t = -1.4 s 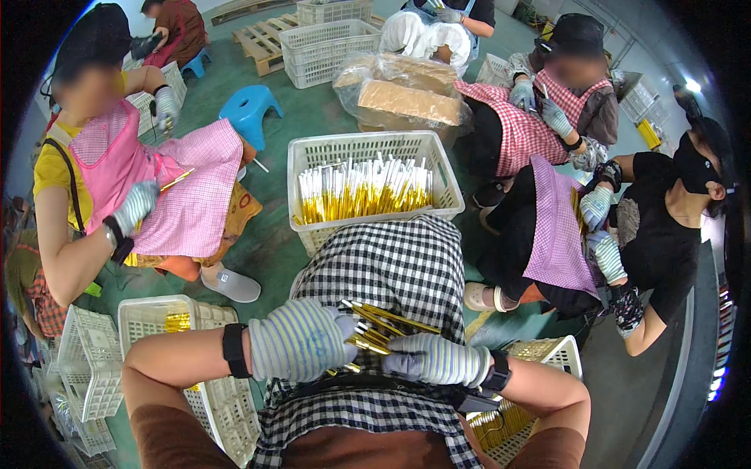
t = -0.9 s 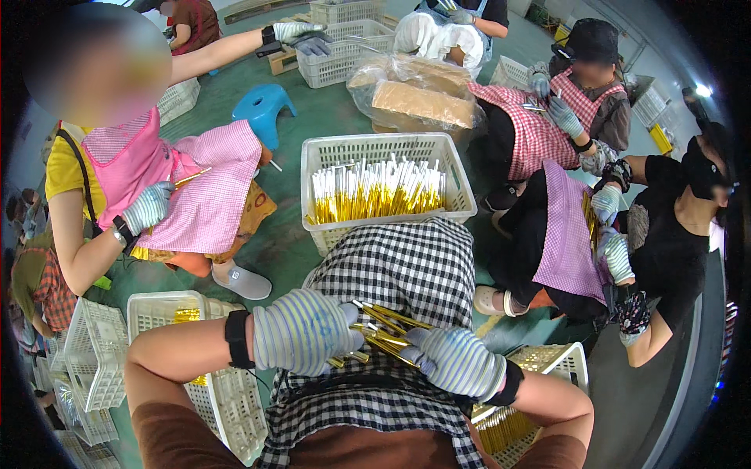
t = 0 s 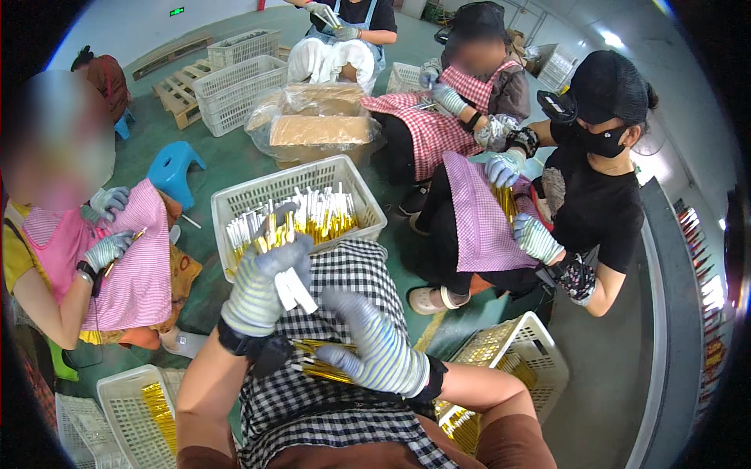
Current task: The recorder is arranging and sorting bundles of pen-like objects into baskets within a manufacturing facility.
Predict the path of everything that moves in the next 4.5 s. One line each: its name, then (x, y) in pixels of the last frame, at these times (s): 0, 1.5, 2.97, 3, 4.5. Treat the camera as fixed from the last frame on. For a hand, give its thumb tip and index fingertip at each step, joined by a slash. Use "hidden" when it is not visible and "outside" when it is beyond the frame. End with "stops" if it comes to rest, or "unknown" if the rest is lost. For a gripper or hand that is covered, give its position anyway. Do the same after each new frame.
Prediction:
bundle of gold pens with white tips: (324, 361) (324, 361) (319, 361) (319, 362) (409, 334)
bunch of silver tube caps: (285, 267) (390, 223) hidden hidden hidden
left hand: (301, 249)/(299, 214) (341, 249)/(327, 209) (313, 278)/(311, 263) (314, 274)/(311, 259) (322, 266)/(323, 240)
right hand: (326, 350)/(329, 301) (381, 243)/(378, 234) (345, 377)/(312, 336) (345, 378)/(313, 335) (368, 332)/(366, 310)

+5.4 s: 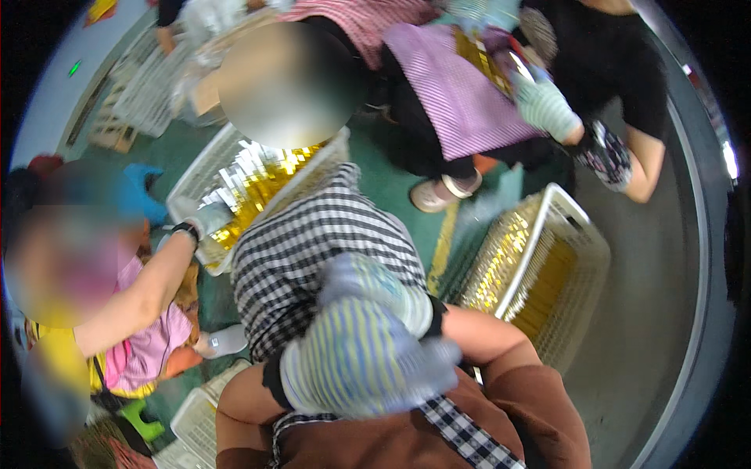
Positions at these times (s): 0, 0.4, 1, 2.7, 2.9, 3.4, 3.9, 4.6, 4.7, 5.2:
left hand: (431, 349)/(418, 338) (433, 311)/(441, 299) (254, 160)/(268, 160) (265, 158)/(270, 157) (264, 160)/(271, 158) (268, 160)/(273, 159) (269, 160)/(275, 158) (282, 172)/(288, 167) (282, 170)/(289, 167) (343, 155)/(342, 144)
right hand: (304, 320)/(298, 295) (320, 324)/(315, 302) (572, 285)/(560, 287) (481, 322)/(477, 318) (473, 326)/(475, 320) (481, 318)/(480, 315) (476, 337)/(474, 326) (471, 334)/(475, 322) (475, 330)/(479, 319) (507, 299)/(511, 287)

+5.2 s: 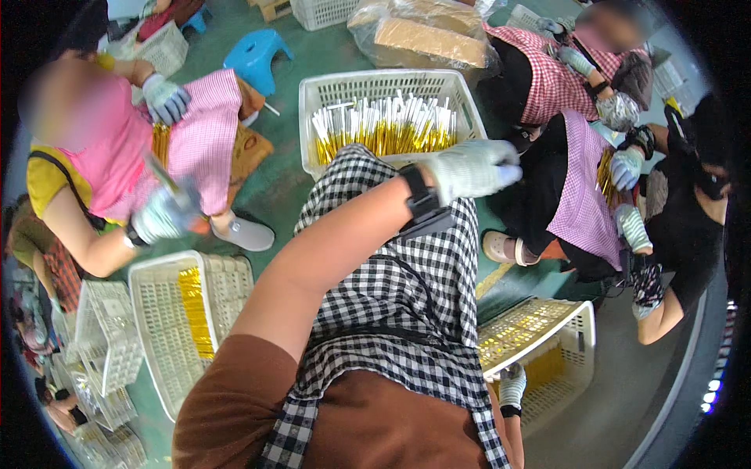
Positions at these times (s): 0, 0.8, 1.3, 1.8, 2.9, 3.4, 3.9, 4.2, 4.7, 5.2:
left hand: (518, 175)/(514, 166) (525, 154)/(517, 148) (505, 97)/(499, 89) (516, 113)/(513, 109) (526, 128)/(521, 124) (524, 127)/(520, 125) (527, 129)/(522, 129) (526, 128)/(522, 129) (527, 131)/(524, 132) (532, 132)/(529, 132)
right hand: (501, 367)/(510, 360) (514, 177)/(524, 157) (408, 129)/(417, 129) (402, 127)/(434, 122) (398, 122)/(425, 105) (395, 127)/(419, 103) (396, 125)/(413, 111) (396, 126)/(424, 109) (402, 123)/(414, 107) (441, 91)/(456, 84)

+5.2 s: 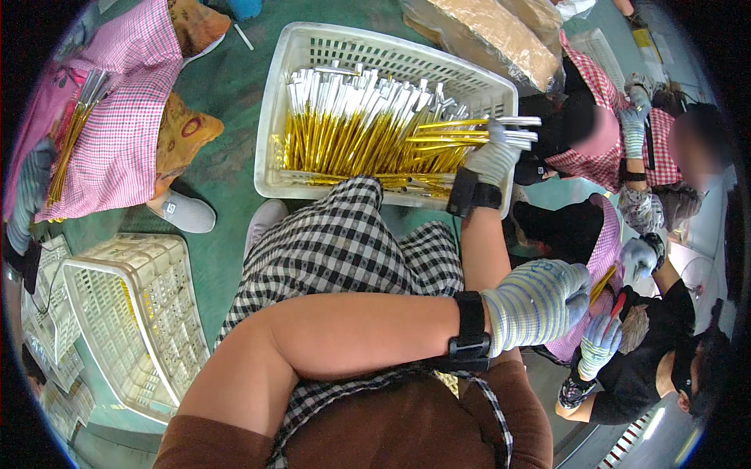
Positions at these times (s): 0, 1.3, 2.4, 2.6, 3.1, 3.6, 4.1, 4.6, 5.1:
bundle of gold pens with silver caps: (475, 132) outside (424, 415) (444, 418) (429, 400) (375, 418) (365, 408) (447, 420) (339, 384)
left hand: (581, 302)/(577, 292) outside (398, 451)/(403, 439) (404, 443)/(412, 420) (385, 445)/(397, 409) (329, 429)/(336, 398) (311, 411)/(327, 386) (392, 439)/(409, 425) (299, 430)/(319, 402)

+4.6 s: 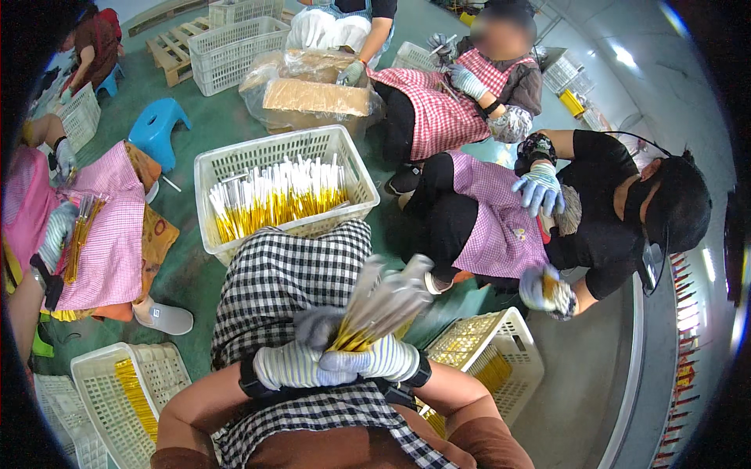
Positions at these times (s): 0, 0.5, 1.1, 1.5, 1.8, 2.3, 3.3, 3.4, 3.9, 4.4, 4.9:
bundle of gold pens with silver caps: (371, 317) (295, 356) (310, 379) (317, 372) (313, 373) (316, 374) (302, 370) (321, 366) (334, 377) (314, 373) (301, 377)
left hand: (351, 374)/(356, 350) (231, 323)/(243, 302) (281, 385)/(294, 371) (287, 381)/(294, 361) (295, 355)/(293, 343) (285, 351)/(285, 349) (292, 340)/(306, 316) (298, 362)/(301, 343) (304, 375)/(296, 369) (263, 326)/(275, 301) (283, 323)/(297, 303)
right hand: (326, 369)/(311, 326) (329, 367)/(316, 352) (349, 368)/(329, 361) (348, 360)/(334, 355) (340, 353)/(331, 338) (352, 341)/(345, 331) (340, 370)/(339, 353) (340, 367)/(341, 352) (346, 374)/(341, 362) (387, 349)/(387, 333) (351, 374)/(336, 360)

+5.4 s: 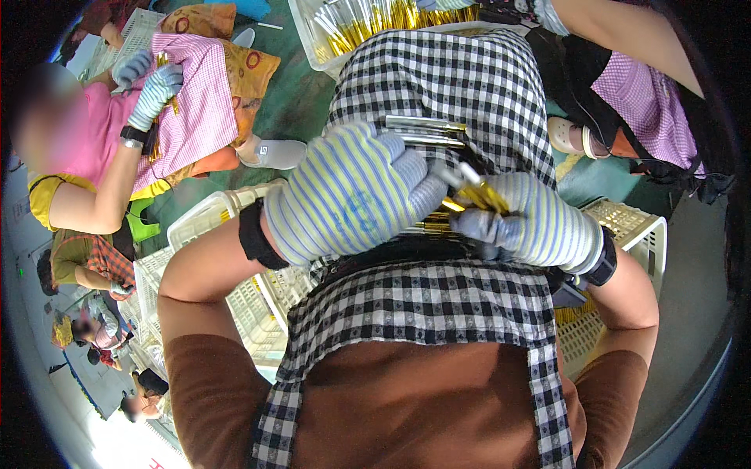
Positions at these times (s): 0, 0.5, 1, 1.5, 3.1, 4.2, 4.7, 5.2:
bundle of gold pens with silver caps: (452, 213) (444, 220) (434, 228) (443, 231) (448, 230) (482, 237) (495, 224) (524, 218)
bunch of silver tube caps: (426, 131) (426, 131) (459, 141) (436, 133) stops
left hand: (410, 196)/(422, 174) (359, 151)/(362, 136) (409, 160)/(458, 137) (411, 216)/(408, 199) (424, 128)/(442, 92) (438, 203)/(432, 189) (433, 185)/(429, 189) (447, 200)/(443, 194)
right hand: (466, 224)/(463, 226) (575, 186)/(575, 155) (487, 233)/(474, 208) (488, 235)/(477, 203) (527, 233)/(519, 203) (506, 220)/(496, 206) (515, 205)/(514, 180) (518, 253)/(504, 226)

